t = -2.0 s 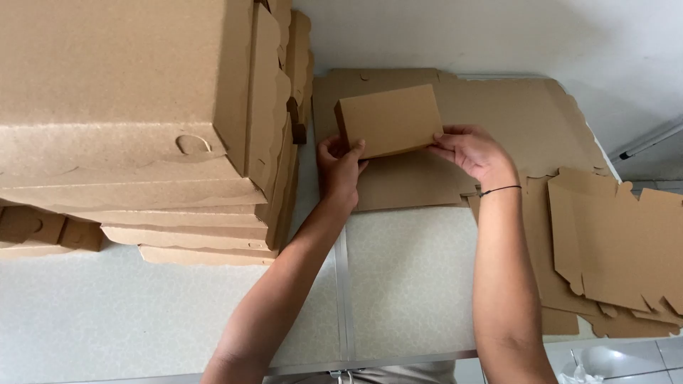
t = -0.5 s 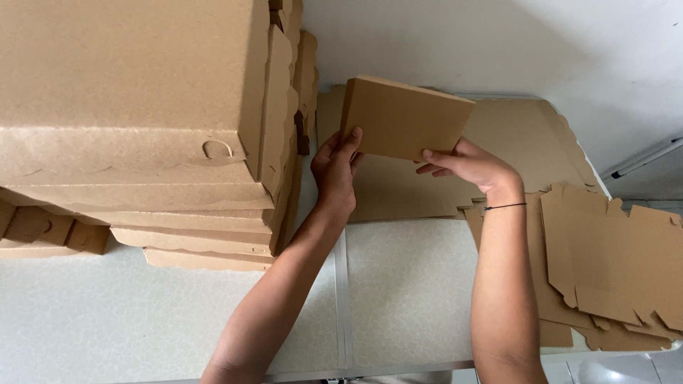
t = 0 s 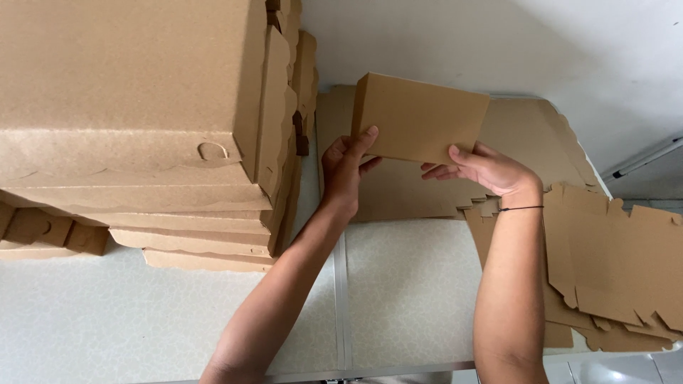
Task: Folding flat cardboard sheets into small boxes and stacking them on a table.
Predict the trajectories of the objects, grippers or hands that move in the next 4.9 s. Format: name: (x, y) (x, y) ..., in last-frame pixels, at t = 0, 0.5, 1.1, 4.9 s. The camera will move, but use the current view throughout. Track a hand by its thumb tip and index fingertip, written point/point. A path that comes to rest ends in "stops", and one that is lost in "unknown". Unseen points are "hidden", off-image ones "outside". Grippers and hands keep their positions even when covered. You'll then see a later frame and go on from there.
small closed cardboard box: (419, 119) (414, 118) (420, 122) (127, 285)
left hand: (376, 128)/(365, 144) (366, 124)/(354, 136) (370, 128)/(359, 132) (145, 310)/(105, 284)
right hand: (445, 149)/(424, 146) (431, 156)/(426, 135) (438, 163)/(424, 146) (466, 188)/(454, 172)

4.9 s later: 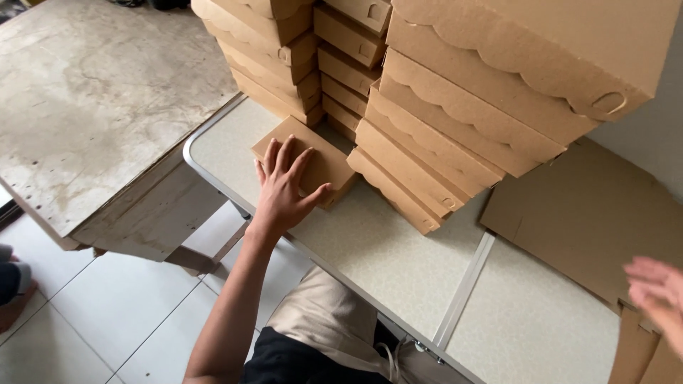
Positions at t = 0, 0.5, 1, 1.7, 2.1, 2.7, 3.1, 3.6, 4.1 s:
left hand: (330, 185)/(315, 150) (327, 178)/(315, 147) (474, 275)/(482, 272) (534, 293)/(552, 273) (537, 277)/(545, 259) (532, 276)/(541, 259) (531, 276)/(540, 261) (528, 276)/(537, 261) (536, 272)/(551, 258)

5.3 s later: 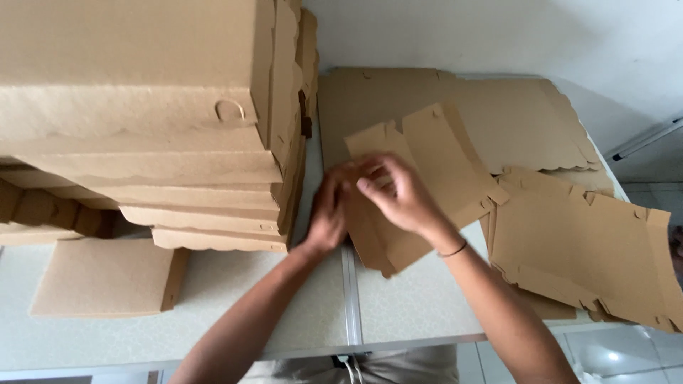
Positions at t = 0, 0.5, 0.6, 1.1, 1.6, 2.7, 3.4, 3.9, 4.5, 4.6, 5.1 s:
die-cut cardboard box blank: (422, 187) (421, 188) (422, 188) (429, 167) (401, 158) (385, 151) (388, 155) (386, 152) (387, 151) (388, 151) (428, 137)
left hand: (347, 181)/(355, 161) (341, 185)/(350, 174) (341, 184)/(350, 178) (348, 185)/(359, 178) (350, 191)/(354, 171) (436, 149)/(445, 145) (430, 160)/(452, 153) (431, 158)/(452, 153) (440, 158)/(461, 150) (443, 152)/(460, 144) (435, 118)/(441, 110)
right hand: (356, 183)/(362, 155) (365, 182)/(364, 147) (369, 175)/(371, 140) (363, 192)/(365, 177) (387, 206)/(377, 207) (440, 180)/(451, 159) (452, 188)/(447, 170) (441, 182)/(444, 167) (442, 169)/(462, 141) (450, 162)/(471, 134) (423, 182)/(430, 176)

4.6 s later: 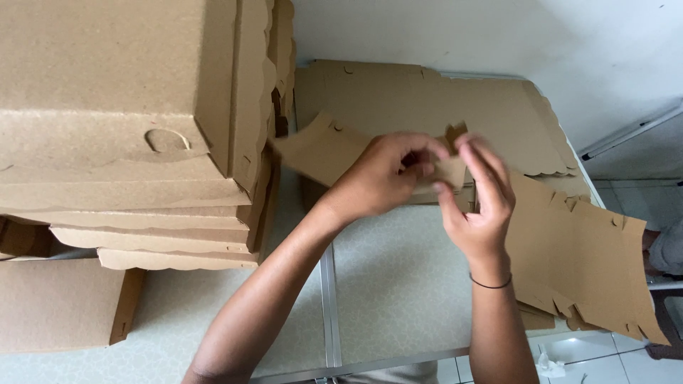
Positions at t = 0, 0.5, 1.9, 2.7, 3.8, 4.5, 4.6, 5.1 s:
die-cut cardboard box blank: (371, 162) (415, 149) (408, 149) (402, 172) (475, 139) (412, 139) (421, 137) (426, 151)
left hand: (431, 165)/(449, 156) (424, 127)/(430, 118) (439, 159)/(444, 147) (448, 156)/(442, 145) (388, 167)/(419, 168) (433, 156)/(435, 173) (430, 161)/(433, 179) (439, 153)/(444, 156)
right hand: (438, 176)/(463, 147) (408, 198)/(417, 191) (451, 170)/(455, 173) (459, 165)/(460, 157) (545, 149)/(526, 138) (433, 170)/(452, 141) (439, 168)/(448, 153) (462, 168)/(456, 156)

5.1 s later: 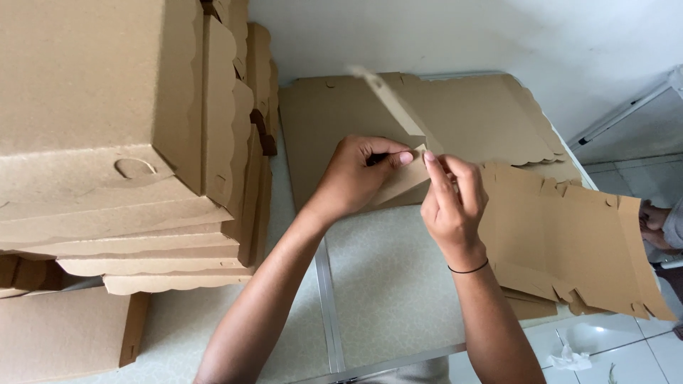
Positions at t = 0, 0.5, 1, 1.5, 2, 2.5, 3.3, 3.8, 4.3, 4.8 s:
die-cut cardboard box blank: (399, 155) (397, 161) (396, 164) (393, 163) (374, 156) (375, 154) (377, 146) (382, 145) (370, 144) (371, 149)
left hand: (411, 155)/(417, 157) (415, 158)/(423, 160) (411, 158)/(418, 159) (410, 155)/(411, 151) (401, 136)/(399, 130) (402, 141)/(394, 146) (402, 146)/(396, 144) (408, 154)/(403, 145) (417, 165)/(413, 152) (415, 153)/(404, 142)
right hand: (436, 167)/(428, 157) (448, 171)/(424, 166) (448, 173)/(418, 170) (435, 168)/(419, 166) (388, 200)/(409, 168) (407, 197)/(420, 176) (426, 181)/(422, 168) (425, 175)/(429, 185) (432, 168)/(440, 172) (419, 180)/(431, 156)

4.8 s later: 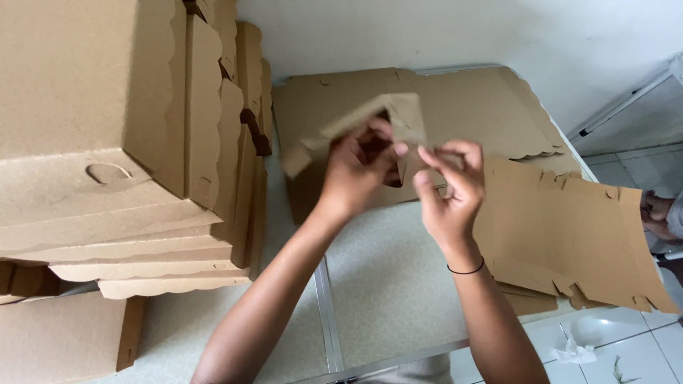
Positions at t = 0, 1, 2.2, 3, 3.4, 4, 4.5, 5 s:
die-cut cardboard box blank: (361, 144) (356, 214) (375, 142) (364, 144) (361, 147) (358, 163) (357, 163) (348, 187)
left hand: (405, 147)/(394, 136) (359, 135)/(381, 123) (387, 150)/(394, 143) (415, 159)/(415, 156) (413, 159)/(415, 157) (414, 160)/(417, 162) (417, 168)/(424, 176) (406, 162)/(416, 165)
right hand: (410, 174)/(422, 150) (417, 174)/(417, 142) (416, 161)/(417, 160) (432, 158)/(432, 159) (422, 158)/(424, 158) (410, 178)/(423, 152) (419, 166)/(445, 141) (427, 162)/(430, 141)

